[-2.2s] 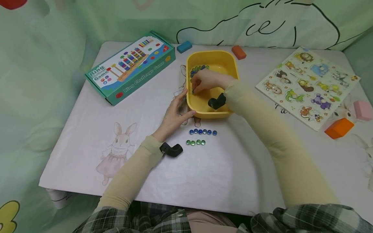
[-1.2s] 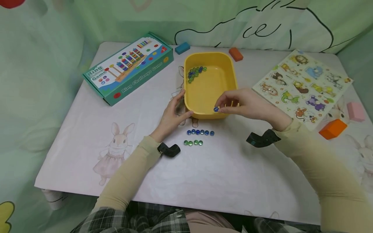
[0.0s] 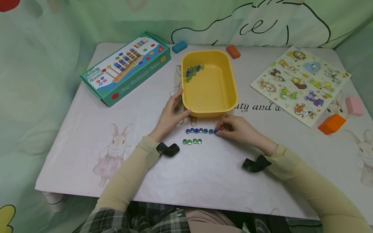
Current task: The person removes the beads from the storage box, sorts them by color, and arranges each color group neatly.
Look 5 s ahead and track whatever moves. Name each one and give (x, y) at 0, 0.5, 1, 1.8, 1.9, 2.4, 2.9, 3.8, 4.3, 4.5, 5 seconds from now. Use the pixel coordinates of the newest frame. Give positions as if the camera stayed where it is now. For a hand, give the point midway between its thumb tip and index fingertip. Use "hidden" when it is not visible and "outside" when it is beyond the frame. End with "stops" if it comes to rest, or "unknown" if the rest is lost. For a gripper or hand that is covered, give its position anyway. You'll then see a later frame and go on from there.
green glass bead: hidden hidden hidden hidden hidden hidden hidden (215, 93) (222, 119) (224, 128) (222, 136)
right hand: (225, 132) (224, 132) (212, 111) (200, 79) (200, 80) (196, 83) (200, 83) (224, 94) (231, 120) (233, 129) (231, 138)

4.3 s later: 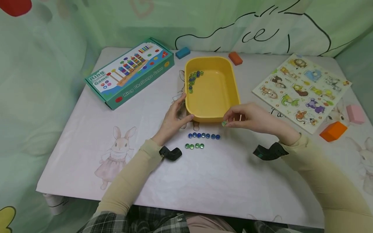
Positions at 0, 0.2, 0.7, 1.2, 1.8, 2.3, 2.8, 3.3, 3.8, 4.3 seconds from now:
green glass bead: (224, 124) (226, 132) (225, 140) (210, 144) (207, 145) stops
right hand: (234, 124) (236, 133) (233, 142) (218, 146) (215, 146) (216, 134) (204, 91) (200, 91) (199, 96) (206, 95)

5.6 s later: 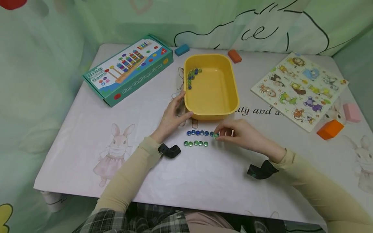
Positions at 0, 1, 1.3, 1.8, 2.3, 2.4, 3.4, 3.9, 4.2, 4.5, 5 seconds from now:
green glass bead: (215, 135) (211, 144) stops
blue glass bead: (189, 87) (189, 87) (189, 87) (189, 87) (189, 87) (189, 87) (202, 89) (208, 90) (218, 95) (225, 104) (228, 127)
right hand: (225, 138) (219, 145) (220, 139) (215, 106) (204, 84) (203, 84) (203, 92) (217, 90) (227, 96) (234, 104) (238, 129)

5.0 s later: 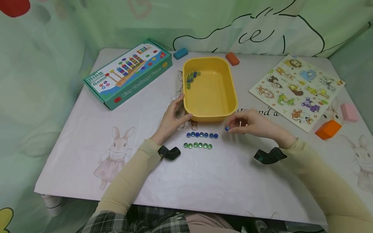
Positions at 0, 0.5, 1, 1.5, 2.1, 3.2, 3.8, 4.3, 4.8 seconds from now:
blue glass bead: (227, 128) (222, 136) stops
green glass bead: hidden hidden hidden hidden hidden hidden hidden (207, 98) (221, 108)
right hand: (236, 129) (230, 137) (229, 136) (230, 137) (215, 113) (198, 89) (202, 95) (216, 99) (230, 110)

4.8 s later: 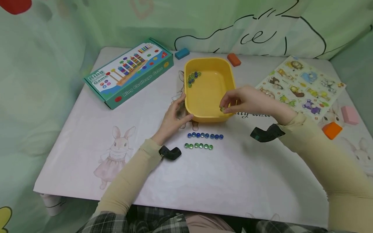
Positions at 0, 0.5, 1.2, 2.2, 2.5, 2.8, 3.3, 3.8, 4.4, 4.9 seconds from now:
green glass bead: (223, 109) (226, 136) (216, 147) stops
right hand: (232, 111) (234, 138) (224, 148) (223, 150) (218, 130) (213, 107) (204, 90) (199, 87) (205, 95) (216, 97)

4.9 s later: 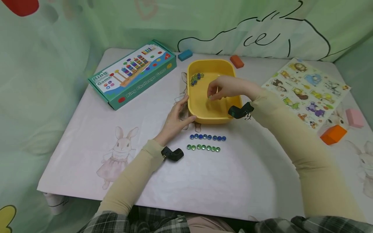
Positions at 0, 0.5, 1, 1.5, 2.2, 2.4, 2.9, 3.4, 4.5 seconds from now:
green glass bead: (210, 99) (222, 104) (230, 124) (225, 147) stops
right hand: (218, 99) (231, 106) (238, 127) (233, 149) (230, 149) (230, 149) (227, 137) (213, 100) (201, 87)

